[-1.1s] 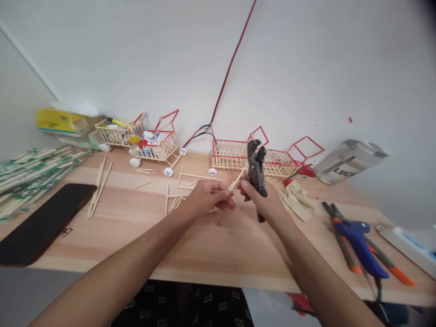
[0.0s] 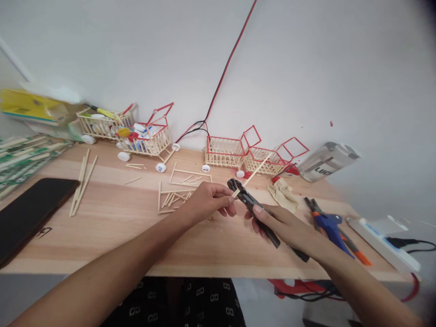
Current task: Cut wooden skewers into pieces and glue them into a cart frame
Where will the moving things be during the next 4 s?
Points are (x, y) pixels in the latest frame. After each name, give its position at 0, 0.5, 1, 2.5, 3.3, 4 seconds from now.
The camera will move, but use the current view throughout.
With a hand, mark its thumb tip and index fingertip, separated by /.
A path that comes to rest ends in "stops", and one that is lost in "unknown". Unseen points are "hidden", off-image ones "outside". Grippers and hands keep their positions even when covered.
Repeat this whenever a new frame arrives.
black cutting pliers: (252, 205) (253, 205) (252, 204) (244, 207) (241, 212) (241, 213)
long wooden skewer: (253, 174) (257, 174) (255, 175) (245, 182) (241, 189) (242, 189)
left hand: (237, 200)/(239, 204) (240, 201)/(240, 203) (238, 202)/(240, 203) (224, 203)/(225, 202) (222, 208)/(224, 208) (223, 210)/(225, 210)
right hand: (253, 208)/(252, 226) (256, 208)/(253, 229) (253, 209)/(258, 229) (243, 209)/(254, 231) (241, 212)/(256, 237) (241, 215)/(257, 239)

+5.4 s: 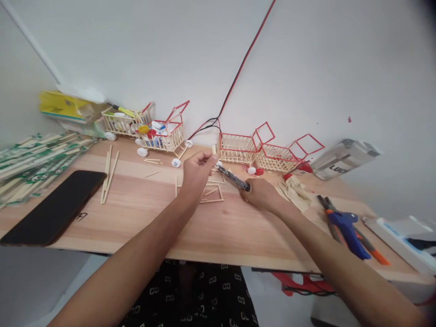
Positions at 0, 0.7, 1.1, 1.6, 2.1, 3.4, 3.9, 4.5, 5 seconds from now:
black cutting pliers: (238, 182) (253, 163) (253, 165) (250, 166) (252, 167) (266, 175) (268, 199) (263, 199) (261, 199)
long wooden skewer: hidden (239, 161) (240, 160) (240, 163) (241, 163) (244, 160) (262, 176) (258, 176) (257, 177)
bunch of short skewer pieces: (214, 150) (234, 173) (235, 173) (234, 175) (235, 176) (235, 174) (248, 189) (245, 189) (244, 189)
left hand: (220, 157)/(217, 159) (243, 178)/(237, 183) (243, 179)/(237, 183) (241, 179)/(237, 185) (242, 180)/(237, 185) (241, 179)/(237, 185) (256, 196)/(248, 201) (248, 195)/(246, 202) (246, 195)/(243, 202)
right hand: (243, 190)/(246, 194) (239, 171)/(239, 175) (238, 174)/(237, 179) (237, 176)/(237, 179) (237, 177)/(238, 179) (259, 185)/(256, 189) (268, 205)/(263, 215) (262, 203)/(260, 217) (260, 202)/(263, 219)

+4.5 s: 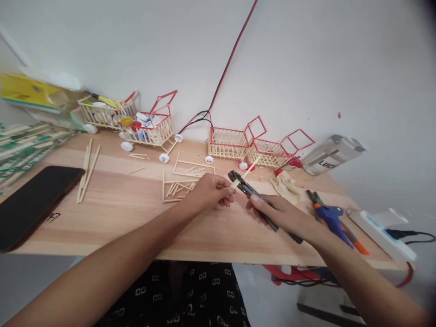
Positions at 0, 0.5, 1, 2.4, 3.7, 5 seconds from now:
black cutting pliers: (252, 194) (251, 195) (248, 196) (256, 171) (257, 175) (242, 162)
long wooden skewer: (247, 172) (247, 172) (244, 176) (196, 178) (242, 186) (230, 184)
bunch of short skewer pieces: (234, 184) (234, 185) (232, 187) (241, 214) (232, 173) (229, 179)
left hand: (237, 191)/(235, 198) (235, 191)/(233, 198) (234, 193)/(231, 201) (238, 220)/(235, 223) (232, 175)/(233, 181) (235, 181)/(231, 186)
right hand: (251, 199)/(250, 213) (249, 198)/(252, 215) (247, 200)/(253, 219) (247, 181)/(251, 187) (252, 189)/(254, 191) (229, 174)/(232, 177)

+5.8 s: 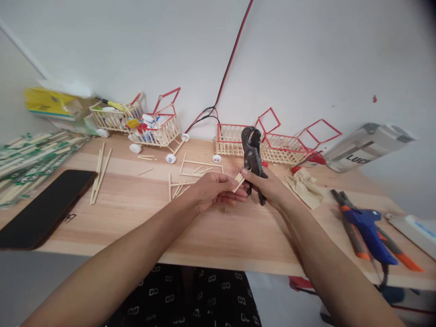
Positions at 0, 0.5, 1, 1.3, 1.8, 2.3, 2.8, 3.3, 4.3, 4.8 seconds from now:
black cutting pliers: (253, 158) (253, 159) (265, 154) (280, 179) (264, 188) (263, 187) (260, 188) (256, 188) (258, 193) (280, 163)
long wooden skewer: (239, 184) (240, 186) (246, 171) (246, 163) (249, 170) (246, 171) (245, 173) (245, 173) (248, 179) hidden
bunch of short skewer pieces: (238, 178) (238, 179) (238, 176) (238, 170) (242, 175) (241, 176) (240, 178) (238, 180) (239, 186) (215, 150)
left hand: (243, 182)/(243, 188) (243, 185)/(244, 190) (243, 181)/(240, 187) (240, 176)/(240, 184) (245, 181)/(244, 191) (242, 182)/(242, 190) (240, 184)/(242, 193) (237, 186)/(239, 195) (240, 189)/(242, 196) (218, 157)/(218, 163)
right hand: (242, 170)/(245, 181) (239, 172)/(240, 176) (253, 161)/(249, 171) (275, 181)/(273, 198) (264, 192)/(260, 209) (262, 189)/(258, 205) (259, 190)/(260, 210) (254, 192)/(266, 213) (256, 197)/(268, 219) (286, 159)/(268, 180)

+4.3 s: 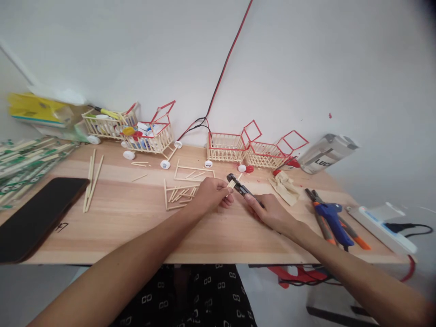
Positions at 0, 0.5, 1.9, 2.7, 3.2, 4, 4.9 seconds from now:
black cutting pliers: (247, 193) (264, 166) (244, 170) (255, 183) (256, 186) (258, 191) (258, 191)
bunch of short skewer pieces: (230, 188) (209, 157) hidden hidden hidden hidden hidden
left hand: (231, 190)/(233, 197) (211, 163)/(211, 168) (179, 154)/(182, 152) (181, 154)/(185, 152) (178, 167)/(183, 167) (154, 184)/(161, 175) (168, 187)/(176, 178)
right hand: (245, 197)/(255, 216) (267, 163)/(254, 182) (239, 174)/(242, 170) (247, 189)/(255, 179) (254, 178)/(256, 171) (306, 191)/(294, 201) (247, 289)/(249, 314)

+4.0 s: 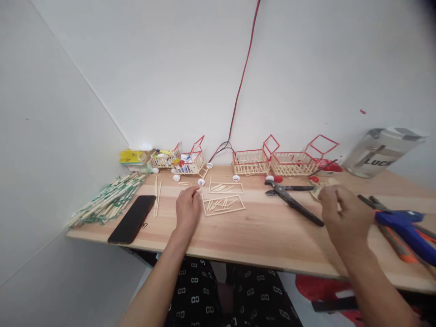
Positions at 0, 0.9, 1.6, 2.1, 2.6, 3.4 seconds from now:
rectangular skewer frame: (223, 205) (223, 205) (223, 205) (223, 205) (225, 205) (213, 197)
left hand: (197, 194)/(201, 188) (207, 195)/(212, 188) (208, 196)/(214, 192) (199, 198)/(201, 190) (201, 199)/(204, 191) (197, 195)/(196, 192)
right hand: (329, 190)/(323, 202) (275, 270)/(283, 298) (266, 266)/(258, 272) (254, 198)/(256, 205) (244, 198)/(247, 204) (239, 192)/(238, 195)

